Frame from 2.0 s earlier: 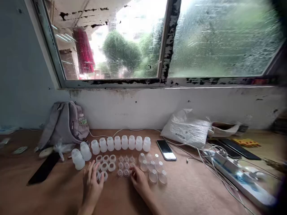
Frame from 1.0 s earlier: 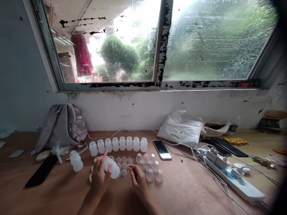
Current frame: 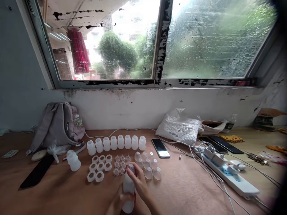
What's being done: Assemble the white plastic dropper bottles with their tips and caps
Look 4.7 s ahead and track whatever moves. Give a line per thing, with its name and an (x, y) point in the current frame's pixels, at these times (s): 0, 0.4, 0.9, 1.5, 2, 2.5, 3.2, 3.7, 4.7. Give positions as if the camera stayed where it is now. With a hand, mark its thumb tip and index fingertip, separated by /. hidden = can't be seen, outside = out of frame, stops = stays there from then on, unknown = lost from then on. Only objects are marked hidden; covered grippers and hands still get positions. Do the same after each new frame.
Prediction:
white plastic bottle: (129, 196) (123, 196) (121, 209) (121, 191) (128, 199) outside (120, 210) (119, 211) (121, 206)
clear plastic cap: (130, 170) (129, 169) (145, 155) (152, 166) (158, 175) stops
white screw ring: (130, 177) (128, 176) (128, 187) (119, 173) (128, 180) (127, 189) (124, 185) (125, 187) (128, 179)
clear silicone nipple tip: hidden hidden (130, 181) (119, 168) (128, 174) (130, 181) (125, 178) (127, 181) (130, 173)
left hand: (133, 199)/(133, 192) (125, 195)/(132, 193) (121, 207)/(129, 209) (122, 185)/(127, 182) (135, 198)/(135, 195) (127, 211)/(134, 209) (124, 204)/(129, 198) (125, 199)/(128, 197) (122, 197)/(123, 180)
right hand: (128, 170)/(126, 168) (130, 166)/(126, 167) (141, 155)/(142, 149) (141, 172)/(140, 167) (132, 177)/(131, 167) (124, 190)/(121, 190) (127, 170)/(130, 174) (127, 174)/(129, 177) (131, 170)/(130, 165)

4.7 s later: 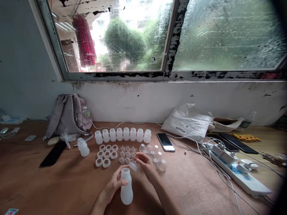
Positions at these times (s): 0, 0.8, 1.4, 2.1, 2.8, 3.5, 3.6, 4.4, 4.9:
white plastic bottle: (126, 188) (119, 169) (95, 144) (92, 142) stops
white screw ring: (133, 166) (136, 168) (136, 170) (131, 172) (130, 171) (126, 172) (125, 172) (114, 163) (113, 163)
clear silicone nipple tip: (135, 161) (137, 163) (136, 165) (132, 169) (131, 168) (127, 169) (127, 169) (133, 162) (133, 160)
left hand: (128, 181)/(128, 166) (122, 167)/(122, 158) (98, 140)/(95, 136) (94, 138)/(91, 135) (112, 146)/(114, 142) (128, 176)/(129, 167) (127, 176)/(129, 167) (116, 165)/(114, 160) (115, 165)/(111, 157)
right hand: (137, 159)/(136, 154) (136, 159)/(135, 156) (134, 161)/(134, 158) (130, 171)/(128, 168) (130, 167)/(130, 168) (125, 170)/(129, 172) (125, 171)/(129, 171) (135, 164)/(132, 159) (135, 163)/(134, 158)

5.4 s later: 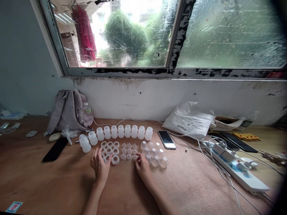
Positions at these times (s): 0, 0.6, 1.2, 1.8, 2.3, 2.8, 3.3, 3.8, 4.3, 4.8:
white plastic bottle: (86, 145) (87, 144) (130, 175) (125, 182) (124, 180) (129, 176) (134, 181) (127, 173) (129, 178) (124, 172)
clear plastic cap: (83, 139) (86, 138) (140, 168) (170, 149) (168, 155) stops
white screw ring: (84, 141) (86, 140) (138, 170) (131, 169) (130, 167) (134, 164) (138, 168) (133, 158) (137, 162) (136, 159)
clear silicone nipple tip: hidden hidden hidden (134, 164) (132, 163) (136, 160) (140, 161) (134, 153) (139, 158) (139, 156)
left hand: (111, 154)/(102, 148) (92, 145)/(84, 142) (135, 181)/(134, 173) (128, 178)/(129, 180) (127, 176)/(129, 178) (133, 177)/(133, 171) (136, 172)/(138, 177) (124, 165)/(134, 170) (127, 166)/(139, 175) (122, 164)/(131, 168)
right hand: (138, 161)/(135, 155) (137, 158)/(136, 154) (140, 157)/(141, 166) (169, 146)/(175, 144) (166, 151)/(168, 149) (143, 154)/(142, 148) (135, 159)/(136, 162) (137, 158)/(135, 153) (141, 154)/(142, 158) (143, 153)/(141, 152)

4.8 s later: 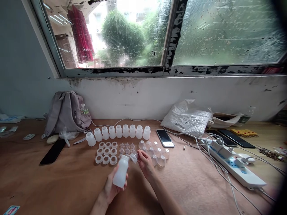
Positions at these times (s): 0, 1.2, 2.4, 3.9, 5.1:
white plastic bottle: (121, 172) (83, 146) stops
white screw ring: (133, 158) (126, 168) (116, 170) (93, 152) (93, 152)
clear silicone nipple tip: (136, 155) (127, 166) (134, 158) (121, 164) (121, 164)
left hand: (119, 164)/(129, 167) (106, 161)/(104, 155) (119, 172)/(117, 163) (105, 154)/(108, 149) (117, 154)/(121, 152)
right hand: (140, 153)/(138, 151) (127, 167)/(127, 166) (133, 160)/(136, 159) (127, 164)/(125, 166) (151, 148)/(147, 145)

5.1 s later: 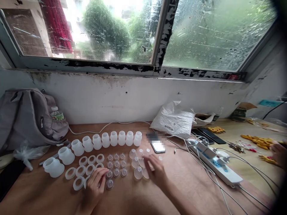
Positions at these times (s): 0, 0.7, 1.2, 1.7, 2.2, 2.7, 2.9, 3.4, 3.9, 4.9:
white screw ring: hidden (99, 182) (100, 183) (111, 187) (114, 194) (114, 196) (115, 187) (118, 182) stops
clear silicone nipple tip: (109, 184) (109, 184) (111, 184) (113, 184) (114, 191) (114, 191) (114, 181) (117, 178) stops
left hand: (104, 175)/(109, 171) (101, 180)/(101, 177) (106, 186)/(103, 179) (116, 194)/(116, 177) (118, 204)/(119, 187) (115, 191)/(116, 190) (114, 179)/(114, 181) (116, 188)/(118, 179) (115, 190)/(118, 182) (116, 191)/(121, 180)
right hand: (146, 161)/(141, 158) (122, 184)/(118, 184) (112, 188)/(111, 186) (117, 192)/(115, 190) (122, 182)/(117, 179) (124, 181)/(118, 179) (121, 186)/(115, 181) (120, 182)/(121, 182) stops

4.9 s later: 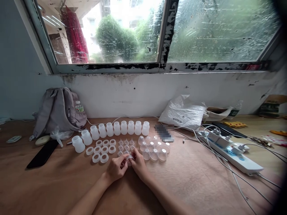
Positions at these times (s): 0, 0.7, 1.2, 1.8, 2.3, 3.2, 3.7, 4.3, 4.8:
white plastic bottle: (145, 128) (145, 128) (145, 128) (145, 128) (143, 133) (129, 154) (133, 152) stops
white screw ring: (129, 158) (133, 154) (129, 155) (115, 142) (116, 141) (121, 147) stops
clear silicone nipple tip: (128, 156) (131, 151) (127, 153) (114, 147) (113, 144) (117, 144) stops
left hand: (127, 163)/(130, 156) (131, 149)/(135, 149) (128, 149)/(131, 150) (112, 141)/(112, 140) (112, 141)/(113, 139) (119, 144)/(120, 142) stops
right hand: (131, 158)/(133, 158) (134, 153)/(134, 151) (132, 156)/(131, 152) (144, 128)/(148, 121) (139, 134)/(146, 127) (129, 159)/(130, 149) (132, 156)/(132, 147) (131, 157)/(131, 149) (133, 156)/(132, 146)

